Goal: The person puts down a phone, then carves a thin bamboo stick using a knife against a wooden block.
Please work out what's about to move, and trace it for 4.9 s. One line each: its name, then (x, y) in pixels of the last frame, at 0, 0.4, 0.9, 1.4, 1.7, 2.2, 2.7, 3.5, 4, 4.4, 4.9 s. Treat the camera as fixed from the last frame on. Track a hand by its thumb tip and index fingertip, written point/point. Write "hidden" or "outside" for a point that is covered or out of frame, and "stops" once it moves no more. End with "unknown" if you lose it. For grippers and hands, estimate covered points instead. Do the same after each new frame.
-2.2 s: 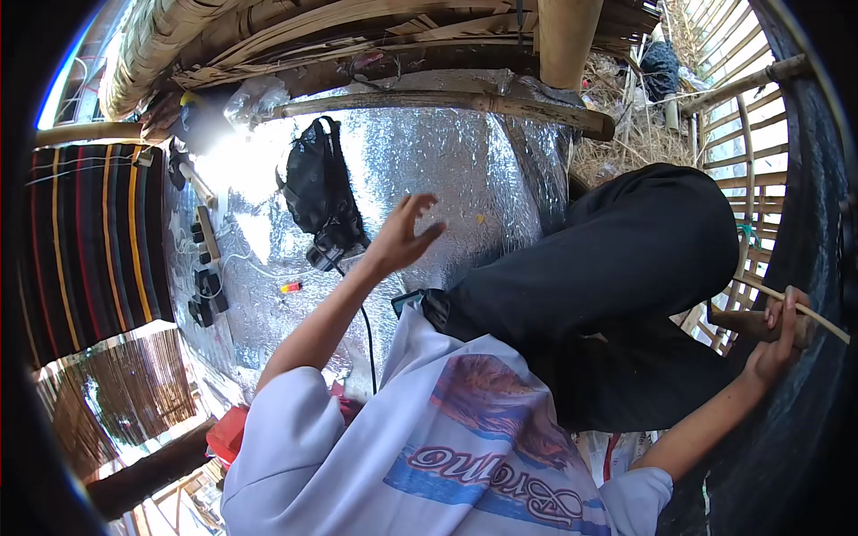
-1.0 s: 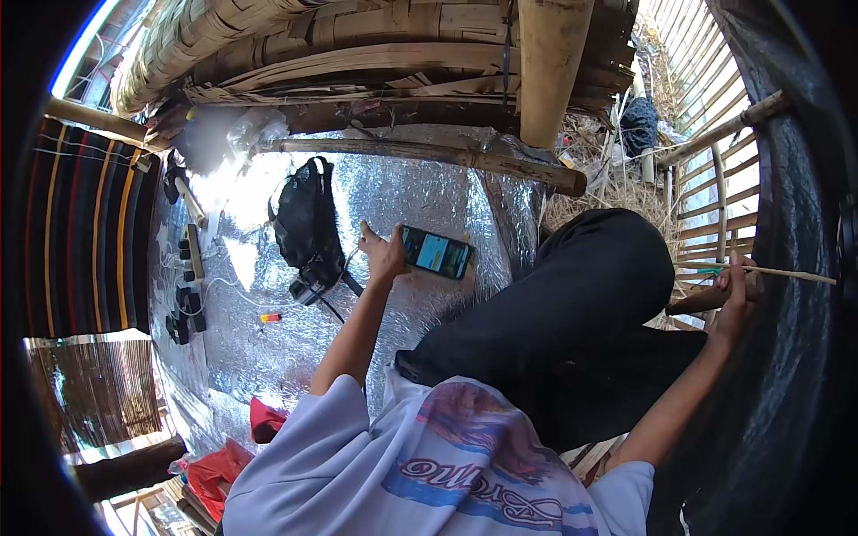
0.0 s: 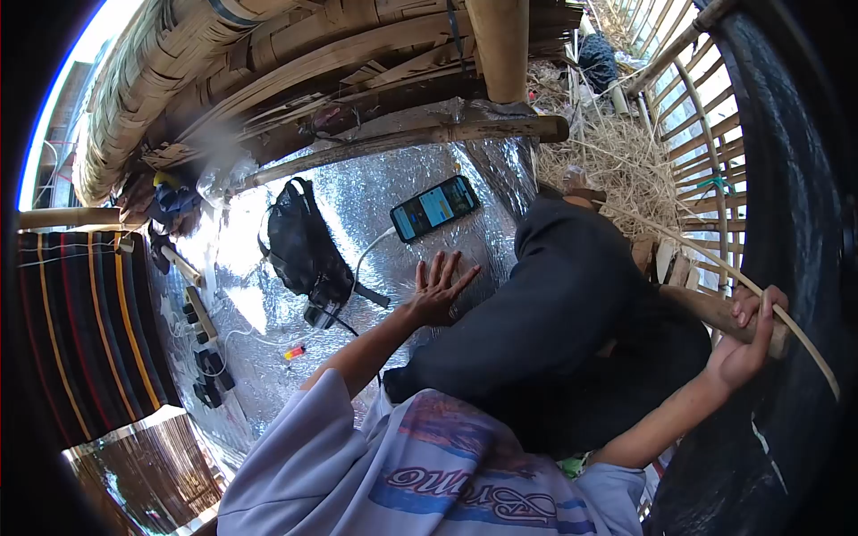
thin bamboo stick: (744, 280) (791, 330) (780, 281) (798, 167) (801, 148) (698, 171) (621, 191) (580, 62) (533, 59) (532, 59) (535, 83)
wooden-handled knife: (711, 311) (746, 323) (706, 331) (712, 189) (695, 133) (669, 154) (769, 457) (718, 264) (650, 232) (660, 230) (710, 272)
left hand: (447, 304)/(477, 269) (450, 304)/(472, 269) (359, 97)/(369, 70) unknown
right hand: (767, 302)/(762, 292) (805, 361)/(806, 355) (745, 265)/(742, 269) (688, 176)/(688, 193) (690, 135)/(692, 143) (657, 160)/(661, 136) unknown

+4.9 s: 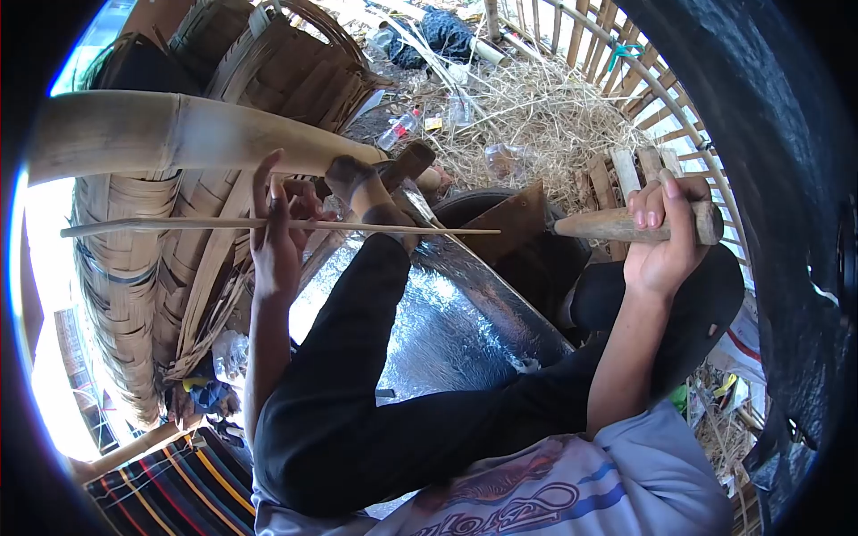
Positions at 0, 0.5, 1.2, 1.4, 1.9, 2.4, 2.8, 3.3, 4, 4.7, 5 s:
thin bamboo stick: (282, 224) (279, 227) (272, 213) (274, 210) (274, 198) (272, 189) (274, 194) (274, 203) (276, 187) stops
wooden-handled knife: (614, 224) (583, 239) (511, 322) (486, 325) (503, 356) (502, 279) (494, 289) (510, 289) (503, 285) (506, 275) (507, 271)
left hand: (268, 187)/(288, 159) (314, 209)/(349, 192) (315, 201)/(345, 207) (310, 194)/(341, 194) (321, 191)/(345, 202) (323, 183)/(353, 188) (313, 185)/(345, 183) (303, 192)/(334, 190) (317, 178)/(348, 178) (316, 186)/(349, 186) (319, 188)/(350, 189)
right hand: (670, 182)/(668, 201) (632, 211)/(639, 219) (589, 366)/(590, 349) (533, 377)/(551, 367) (567, 442)/(581, 423) (476, 267)/(499, 276) (525, 288)/(536, 291) (551, 270)/(559, 279) (521, 279)/(532, 289) (514, 263)/(524, 268) (495, 249)/(507, 261)

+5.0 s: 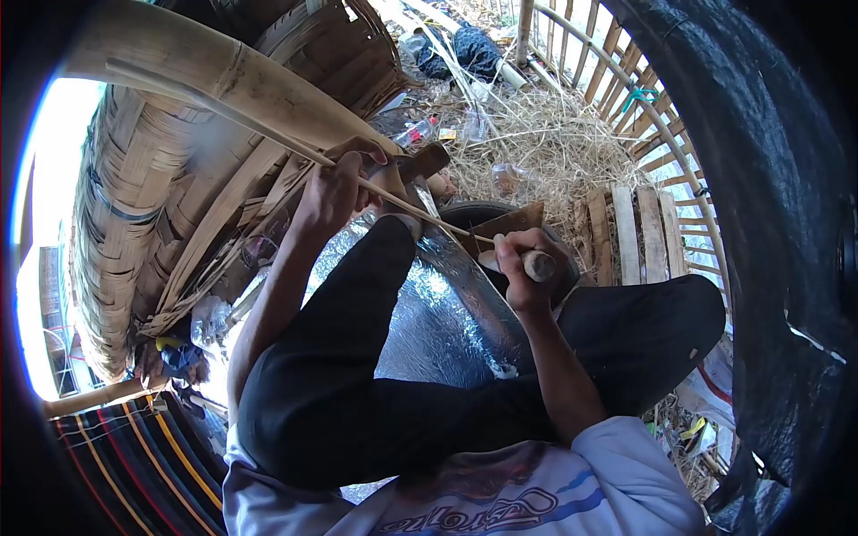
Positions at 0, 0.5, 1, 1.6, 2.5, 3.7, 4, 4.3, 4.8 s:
thin bamboo stick: (311, 154) (311, 151) (310, 151) (317, 148) (315, 154) (324, 145) (331, 147) (334, 153) (308, 178)
wooden-handled knife: (509, 261) (525, 251) (519, 249) (524, 258) (535, 256) (554, 245) (572, 236) (577, 235) (551, 255)
left hand: (353, 157)/(380, 165) (356, 156)/(384, 162) (349, 153)/(379, 160) (356, 151)/(385, 160) (351, 155)/(379, 163) (361, 139)/(391, 150) (392, 147)/(416, 164) (381, 145)/(405, 161) (400, 179)/(421, 182)
right hand: (502, 240)/(511, 252) (534, 220)/(537, 234) (539, 223)/(540, 235) (512, 236)/(518, 249) (547, 223)/(551, 232) (589, 207)/(591, 215) (609, 202)/(611, 212) (611, 202)/(612, 212) (617, 280)/(608, 274)

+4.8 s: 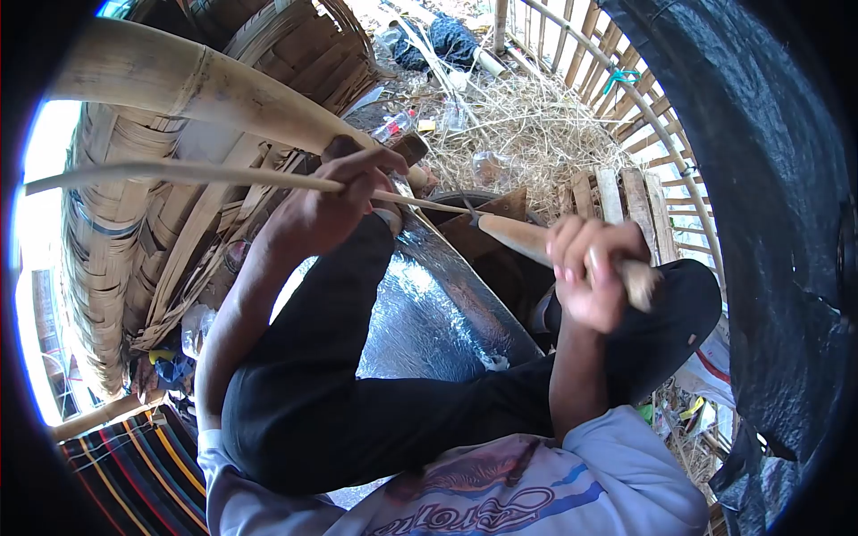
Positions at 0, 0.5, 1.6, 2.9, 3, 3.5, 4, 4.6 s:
thin bamboo stick: (275, 178) (304, 267) (361, 321) (342, 311) (336, 313) (333, 310) (333, 314) (323, 304)
wooden-handled knife: (530, 241) (507, 267) (506, 273) (486, 271) (495, 267) (507, 272) (492, 277) (503, 266)
left hand: (369, 172)/(392, 173) (359, 239)/(401, 233) (390, 322)/(392, 306) (398, 302)/(387, 293) (399, 302)/(388, 293) (399, 301)/(385, 296) (398, 300)/(384, 294) (401, 292)/(399, 277)
right hand: (602, 265)/(593, 259) (557, 339)/(562, 323) (546, 337)/(554, 330) (505, 321)/(513, 312) (485, 288)/(494, 283) (541, 314)/(544, 309) (503, 335)/(511, 327) (518, 300)/(528, 296)

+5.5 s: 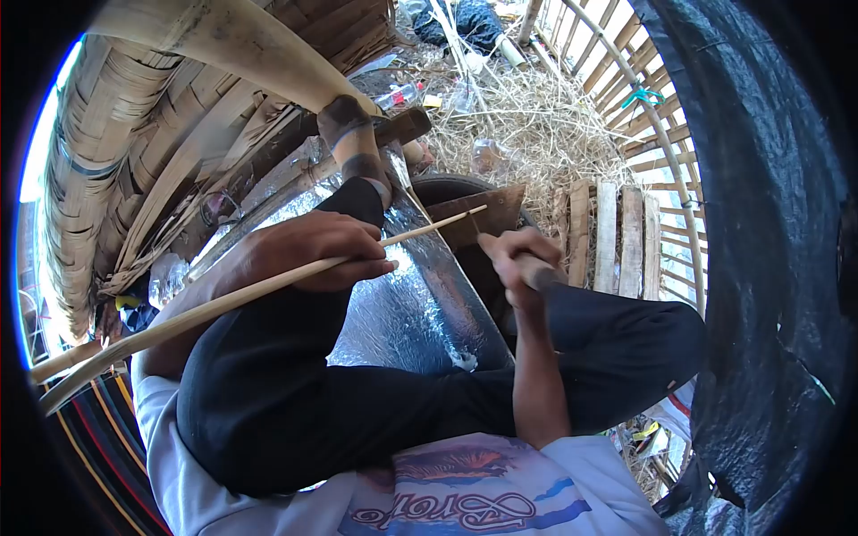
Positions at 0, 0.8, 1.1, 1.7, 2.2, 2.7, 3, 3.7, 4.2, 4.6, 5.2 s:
thin bamboo stick: (279, 281) (273, 280) (293, 284) (296, 286) (285, 279) (283, 281) (284, 278) (271, 279) (253, 198) (260, 184) (259, 166)
wooden-handled knife: (512, 257) (508, 259) (516, 243) (510, 241) (517, 239) (503, 249) (511, 249) (511, 231) (503, 241) stops
left hand: (384, 277)/(377, 264) (381, 272)/(375, 257) (387, 277)/(376, 265) (388, 281)/(381, 266) (384, 278)/(377, 261) (388, 277)/(381, 261) (388, 278)/(380, 263) (385, 265)/(385, 251) (372, 190)/(368, 232) (363, 170)/(370, 211) (354, 151)/(347, 195)
right hand: (502, 253)/(507, 256) (508, 242)/(510, 249) (545, 243)/(545, 245) (520, 237)/(523, 247) (528, 234)/(530, 237) (508, 252)/(517, 258) (495, 241)/(505, 248) (508, 223)/(512, 228) (523, 243)/(526, 246) (512, 244)/(515, 247) (512, 237)/(514, 239)

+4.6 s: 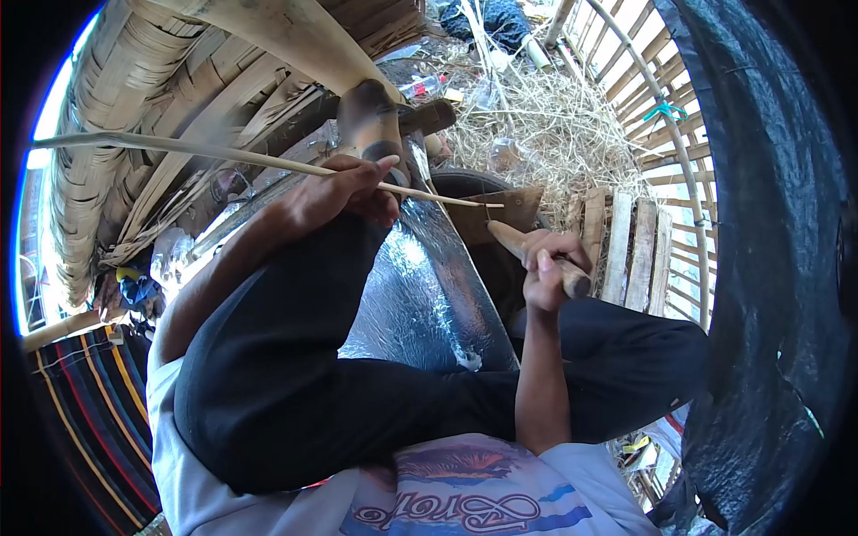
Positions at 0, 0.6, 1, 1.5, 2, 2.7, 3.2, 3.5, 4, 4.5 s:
thin bamboo stick: (279, 162) (280, 144) (281, 147) stops
left hand: (390, 157)/(393, 200) (382, 137)/(371, 182) (386, 143)/(369, 184) (386, 143)/(368, 182) (384, 149)/(375, 187) (381, 149)/(373, 185) (387, 150)/(371, 185) (381, 149)/(365, 184) stops
right hand: (535, 247)/(537, 251) (535, 240)/(536, 243) (532, 243)/(535, 246) (519, 243)/(524, 246) (536, 245)/(540, 248) (533, 255)/(537, 257) (516, 241)/(521, 246) (523, 249)/(527, 252) stops

